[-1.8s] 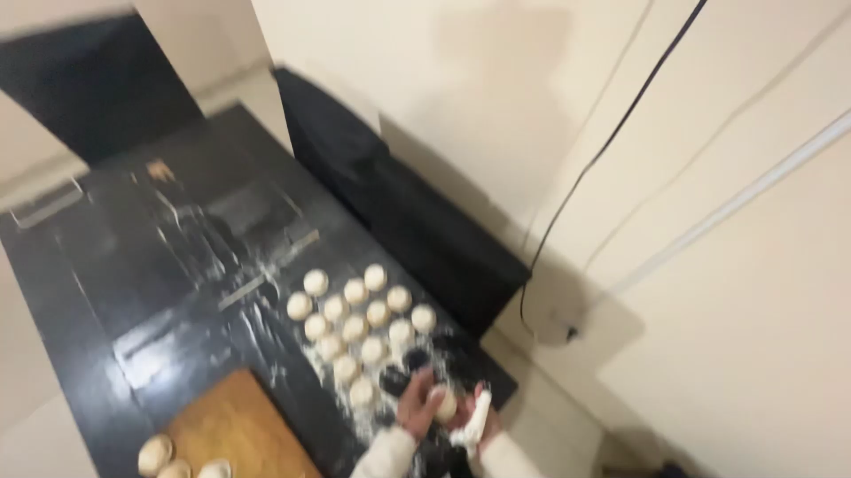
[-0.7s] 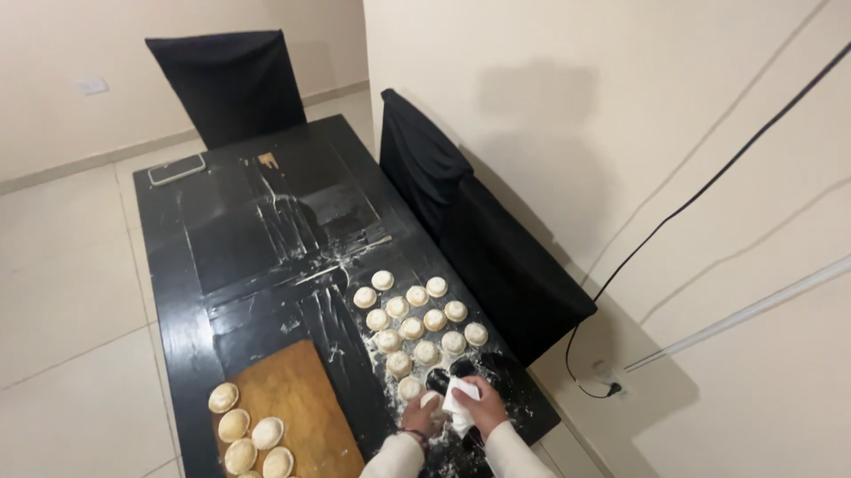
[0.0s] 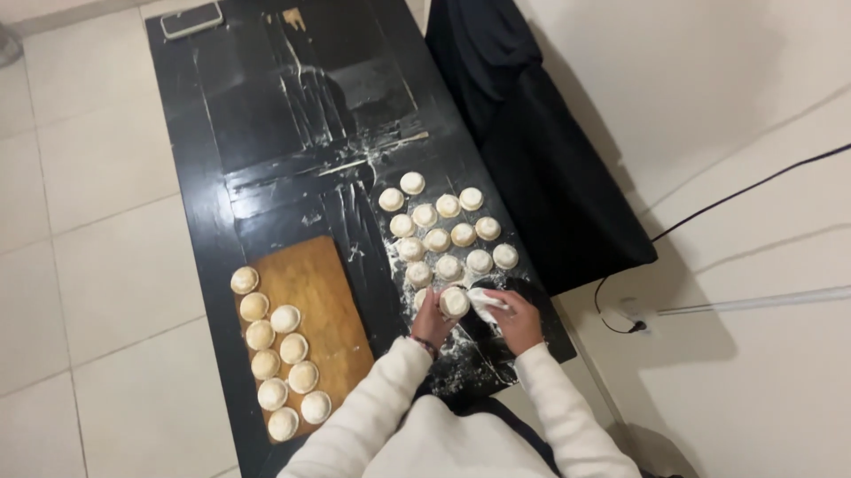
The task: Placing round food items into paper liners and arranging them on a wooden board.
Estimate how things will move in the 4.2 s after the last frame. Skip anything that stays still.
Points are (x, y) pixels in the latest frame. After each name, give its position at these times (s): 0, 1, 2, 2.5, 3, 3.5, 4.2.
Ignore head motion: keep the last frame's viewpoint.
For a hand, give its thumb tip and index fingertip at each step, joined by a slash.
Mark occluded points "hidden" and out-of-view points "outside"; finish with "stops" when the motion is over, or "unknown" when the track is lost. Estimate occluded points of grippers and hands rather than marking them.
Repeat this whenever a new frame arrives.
white paper napkin: (485, 303) (450, 309) (471, 315) (472, 326) (481, 325) (472, 308) (485, 311)
round floured dough piece: (455, 301) (440, 308) (455, 325) stops
left hand: (427, 288)/(454, 284) (412, 295)/(443, 295) (427, 308)/(455, 314) (421, 308)/(450, 310) (450, 315)/(456, 312) (462, 333)/(455, 319) (457, 329)/(452, 314)
right hand: (487, 308)/(486, 293) (448, 306)/(450, 298) (472, 312)/(475, 303) (474, 323)/(481, 317) (488, 323)/(486, 315) (485, 313)/(476, 305) (491, 311)/(487, 303)

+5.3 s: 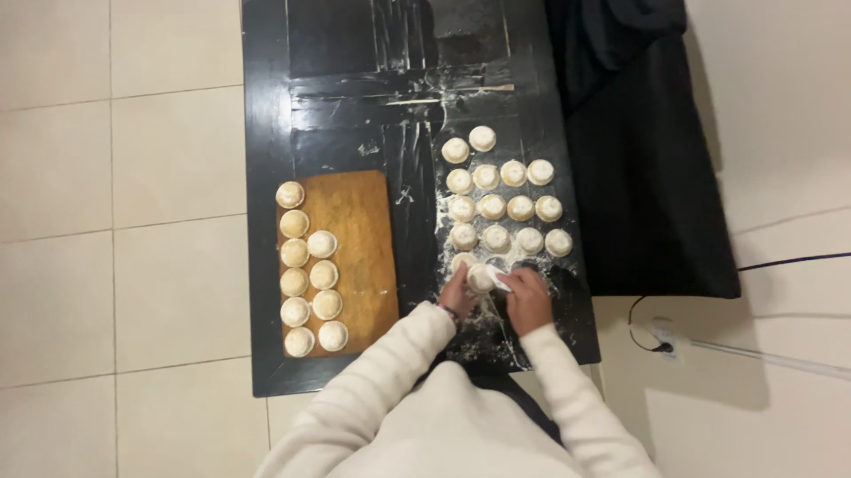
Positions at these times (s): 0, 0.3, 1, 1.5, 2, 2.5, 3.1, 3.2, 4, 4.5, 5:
white paper napkin: (496, 278) (498, 293) (490, 291) (515, 281) (495, 280) (496, 294) (483, 296) (473, 294) (463, 287) (483, 292) (555, 297)
round floured dough piece: (480, 278) (476, 271) (476, 266) (470, 271) (475, 278) (471, 265) (415, 249) (384, 232) (286, 184) (296, 195) (307, 207)
left hand: (462, 263)/(482, 268) (461, 258)/(479, 254) (454, 253)/(476, 252) (453, 257)/(468, 256) (449, 254)/(481, 265) (441, 250)/(473, 251) (434, 245)/(426, 236) (404, 232)/(396, 221) (294, 191)/(280, 180) (323, 194)/(308, 184) (512, 253)/(512, 238)
right hand: (513, 292)/(500, 277) (506, 300)/(491, 294) (498, 299)/(483, 294) (526, 290)/(513, 283) (515, 288)/(502, 282) (500, 308)/(495, 296) (490, 299)/(486, 289) (479, 299)/(476, 289) (465, 289)/(467, 280) (489, 290)/(496, 287) (566, 279)/(554, 272)

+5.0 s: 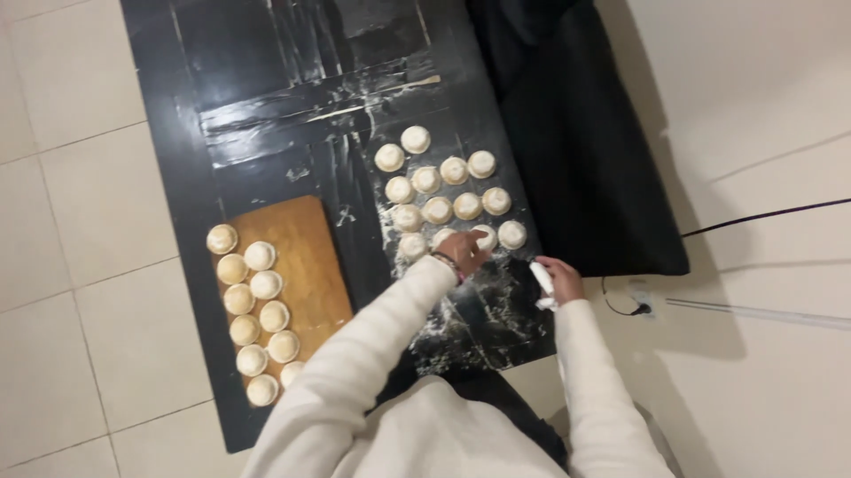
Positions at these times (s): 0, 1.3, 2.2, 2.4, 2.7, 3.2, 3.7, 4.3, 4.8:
white paper napkin: (543, 283) (532, 305) (557, 338) (563, 342) (561, 343) (552, 345) (514, 304) (457, 302) (446, 298)
round floured dough piece: (512, 235) hidden (529, 299) (539, 303) (540, 301) (518, 309) (474, 291) (446, 288) (440, 286)
left hand: (488, 253)/(487, 236) (502, 268)/(494, 260) (513, 300)/(523, 280) (524, 309)/(537, 285) (529, 313)/(539, 287) (510, 324)/(527, 294) (480, 289)/(479, 289) (424, 270)/(451, 275) (418, 267)/(445, 271)
right hand: (551, 262)/(538, 257) (538, 285)/(524, 277) (554, 309)/(538, 300) (552, 315)/(539, 300) (549, 319)/(535, 299) (538, 318)/(517, 303) (518, 298)/(512, 281) (462, 296)/(465, 286) (452, 293)/(454, 283)

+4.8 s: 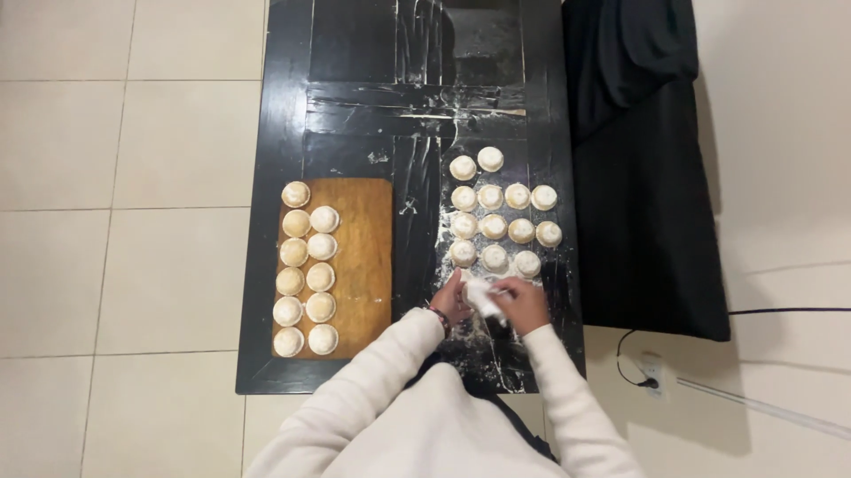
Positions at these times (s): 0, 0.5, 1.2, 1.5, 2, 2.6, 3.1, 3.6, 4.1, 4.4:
white paper napkin: (483, 297) (487, 293) (498, 279) (484, 292) (482, 293) (502, 294) (468, 270) (481, 265) (501, 289) (469, 286)
round floured dough piece: (472, 291) (472, 286) (467, 276) (467, 276) (464, 271) (462, 273) (465, 282) (462, 280) (452, 274) (439, 281)
left hand: (456, 269)/(476, 283) (452, 267)/(475, 278) (451, 261)/(469, 264) (447, 259)/(471, 264) (442, 257)/(469, 260) (443, 261)/(467, 261) (475, 291)/(470, 278) (470, 283)/(468, 273) (441, 260)/(455, 262) (431, 254)/(458, 253)
right hand: (490, 295)/(493, 287) (494, 290)/(497, 284) (502, 285)/(508, 276) (496, 302)/(488, 296) (492, 308)/(484, 297) (511, 302)/(506, 293) (482, 276)/(472, 268) (496, 275)/(490, 265) (508, 286)/(510, 278) (475, 287)/(478, 274)

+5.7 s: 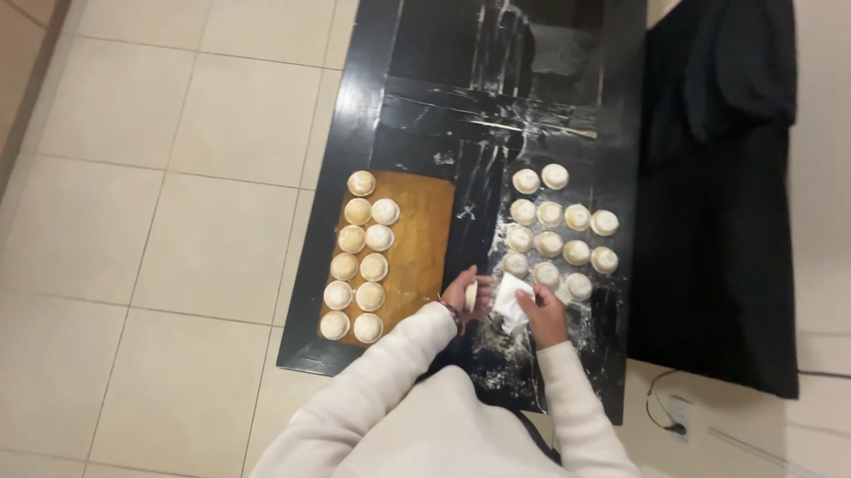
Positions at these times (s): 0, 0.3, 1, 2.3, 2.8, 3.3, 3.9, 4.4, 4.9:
white paper napkin: (512, 300) (495, 306) (489, 311) (561, 302) (563, 297) (564, 297) (565, 301) (560, 332) (527, 321)
round floured dough piece: (472, 295) (426, 301) (403, 319) hidden (363, 322) stops
round floured dough piece: (604, 260) (604, 260) (604, 260) (604, 260) (605, 229) (590, 234) (598, 243) (606, 251) (489, 304)
left hand: (470, 263)/(492, 274) (438, 306)/(439, 289) (412, 326)/(412, 311) (553, 244)/(558, 232) (569, 247)/(561, 231) (557, 245)/(551, 233) (558, 267)/(549, 251) (556, 283)/(562, 262) (486, 305)/(489, 301)
right hand: (519, 292)/(521, 295) (502, 299)/(502, 302) (495, 303)/(494, 306) (572, 281)/(564, 268) (571, 279)/(564, 262) (571, 280)/(565, 261) (572, 284)/(560, 267) (572, 314)/(556, 305) (527, 321)/(524, 309)

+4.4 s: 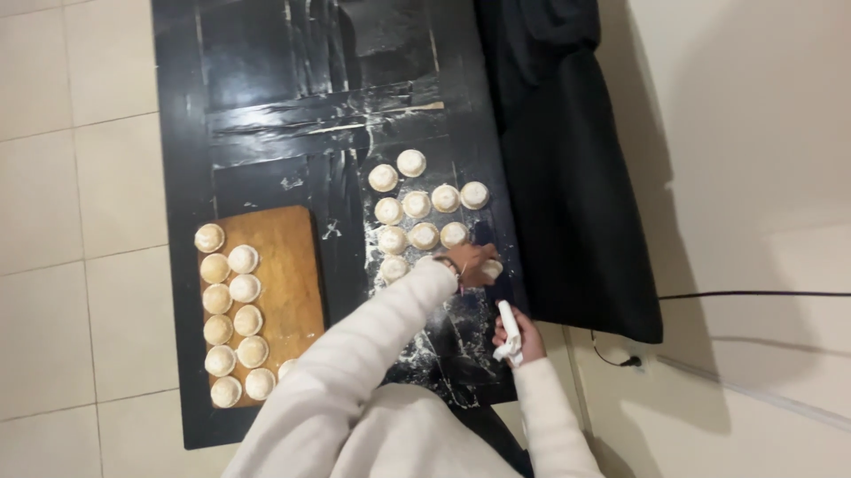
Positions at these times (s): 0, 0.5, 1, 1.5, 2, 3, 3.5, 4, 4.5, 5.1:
white paper napkin: (508, 332) (460, 339) (391, 372) (392, 347) (386, 355) (393, 342) (393, 347) (396, 360) (403, 364) (400, 344)
round floured dough piece: (489, 270) (387, 358) (360, 381) (353, 380) (353, 383) (345, 383) (354, 383) (353, 388) (352, 386) (373, 377)
left hand: (487, 286)/(489, 261) (423, 329)/(429, 321) (381, 315)/(413, 322) (379, 312)/(414, 320) (380, 314)/(415, 320) (373, 313)/(407, 315) (377, 311)/(414, 316) (373, 316)/(412, 318) (377, 318)/(414, 321) (386, 312)/(421, 317)
right hand: (515, 310)/(500, 303) (459, 341)/(457, 327) (401, 369)/(395, 359) (401, 346)/(400, 338) (390, 352)/(393, 343) (400, 338)/(402, 327) (404, 346)/(402, 336) (405, 353)/(403, 343) (408, 361)/(414, 349) (401, 339)/(400, 330)

